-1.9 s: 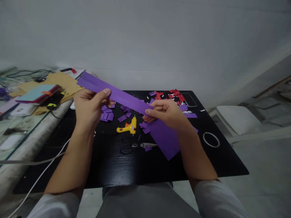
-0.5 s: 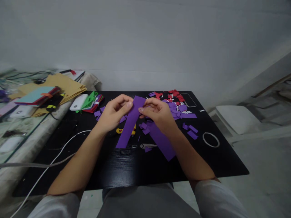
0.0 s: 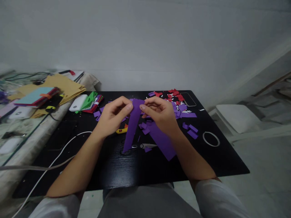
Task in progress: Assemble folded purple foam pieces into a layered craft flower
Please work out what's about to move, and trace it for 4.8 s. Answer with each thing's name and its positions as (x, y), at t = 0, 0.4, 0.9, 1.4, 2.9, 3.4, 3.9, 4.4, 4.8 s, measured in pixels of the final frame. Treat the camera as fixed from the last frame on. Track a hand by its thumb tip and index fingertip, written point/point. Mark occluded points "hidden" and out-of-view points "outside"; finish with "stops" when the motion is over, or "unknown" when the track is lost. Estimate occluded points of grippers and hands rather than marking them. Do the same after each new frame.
long purple strip: (132, 125) (131, 128) (122, 134) (120, 140) (120, 136) (122, 134) (123, 134) (126, 134) (128, 130)
left hand: (135, 106)/(132, 111) (141, 109)/(136, 109) (140, 109)/(137, 110) (141, 110)/(137, 113) (136, 110)/(136, 114) (137, 110)/(135, 114) (137, 110)/(135, 114) (138, 111)/(138, 115) (139, 109)/(136, 113)
right hand: (138, 107)/(143, 105) (137, 107)/(142, 106) (139, 107)/(141, 105) (139, 108)/(142, 110) (139, 114)/(139, 111) (139, 113)/(139, 111) (139, 112)/(139, 111) (138, 114)/(141, 113) (138, 114)/(141, 115)

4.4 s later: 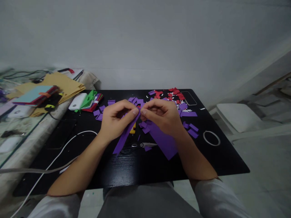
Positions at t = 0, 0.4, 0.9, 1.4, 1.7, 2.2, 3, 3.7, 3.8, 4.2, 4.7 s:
long purple strip: (126, 134) (128, 130) (124, 131) (125, 131) (125, 131) (126, 130) (123, 131) (140, 113) (141, 111) (132, 106) (135, 115)
left hand: (138, 110)/(138, 114) (139, 108)/(136, 112) (139, 109)/(137, 110) (143, 111)/(142, 114) (143, 113)/(141, 115) (144, 113)/(141, 114) (144, 113)/(140, 115) (142, 115)/(139, 118) (141, 115)/(137, 118) (125, 108)/(121, 105) (133, 115)/(128, 110)
right hand: (138, 113)/(141, 113) (138, 113)/(141, 114) (142, 105)/(145, 107) (140, 106)/(144, 108) (140, 104)/(144, 107) (141, 104)/(144, 107) (141, 108)/(145, 108) (147, 105)/(150, 106) (151, 101)/(154, 102) (156, 104)/(158, 104) (135, 118)/(135, 126)

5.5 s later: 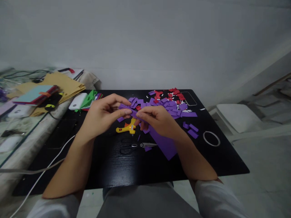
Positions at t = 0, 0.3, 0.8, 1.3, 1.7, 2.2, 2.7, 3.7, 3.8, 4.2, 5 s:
long purple strip: (139, 118) (144, 125) (142, 130) (138, 133) (134, 136) (136, 138) (139, 137) (138, 137) (139, 139) (143, 146) (142, 141)
left hand: (131, 111)/(130, 105) (131, 110)/(131, 105) (131, 102)/(131, 109) (137, 110)/(135, 114) (138, 110)/(135, 115) (136, 111)/(137, 115) (136, 110)/(137, 114) (135, 111)/(138, 114) (137, 111)/(137, 115) (138, 114)/(138, 109) (134, 109)/(137, 105)
right hand: (134, 114)/(135, 123) (132, 115)/(133, 119) (132, 113)/(134, 116) (138, 107)/(140, 110) (138, 107)/(140, 110) (139, 107)/(140, 110) (140, 107)/(141, 109) (138, 109)/(141, 110) (139, 109)/(141, 111) (138, 112)/(139, 114) (138, 110)/(140, 112)

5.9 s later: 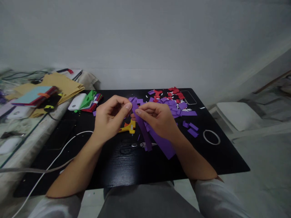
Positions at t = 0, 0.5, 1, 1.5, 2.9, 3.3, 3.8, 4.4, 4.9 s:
long purple strip: (142, 127) (146, 131) (147, 128) (135, 114) (136, 119) (137, 121) (137, 118) (137, 119) (137, 117)
left hand: (131, 104)/(131, 107) (135, 107)/(135, 107) (128, 100)/(127, 104) (130, 106)/(128, 107) (130, 117)/(129, 119) (134, 120)/(134, 121) (132, 118)/(132, 119) (136, 119)/(135, 120) (132, 116)/(132, 117)
right hand: (133, 111)/(135, 113) (132, 114)/(133, 115) (131, 113)/(133, 116) (131, 116)/(133, 118) (140, 120)/(140, 123) (140, 121)/(140, 124) (141, 119)/(142, 122) (139, 119)/(140, 123) (143, 116)/(143, 118)

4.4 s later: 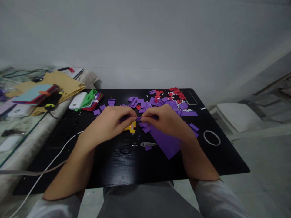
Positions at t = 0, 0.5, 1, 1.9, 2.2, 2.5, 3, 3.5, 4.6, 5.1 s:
long purple strip: (139, 119) (139, 116) (139, 114) (138, 109) (141, 109) (141, 108) (141, 111) (141, 112) (140, 105) (136, 102)
left hand: (137, 119)/(137, 120) (133, 116)/(133, 117) (132, 114)/(131, 116) (134, 114)/(136, 105) (138, 114)/(141, 107) (139, 113)/(141, 105) (137, 111)/(136, 112) (139, 112)/(139, 113) (128, 107)/(127, 110) (118, 104)/(116, 107)
right hand: (141, 119)/(141, 123) (144, 116)/(144, 118) (146, 113)/(146, 116) (149, 108)/(151, 107) (148, 107)/(151, 107) (148, 105)/(150, 106) (144, 108)/(143, 109) (142, 110)/(141, 111) (161, 99)/(163, 99) (164, 94)/(166, 94)

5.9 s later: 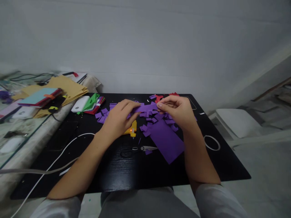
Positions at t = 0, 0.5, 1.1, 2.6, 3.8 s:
left hand: (138, 112)/(141, 106) (137, 110)/(138, 106) (143, 116)/(136, 111) (142, 117)/(143, 108) (141, 114)/(142, 104)
right hand: (155, 105)/(158, 105) (157, 103)/(157, 103) (139, 113)/(143, 108) (144, 107)/(149, 99) (140, 113)/(139, 102)

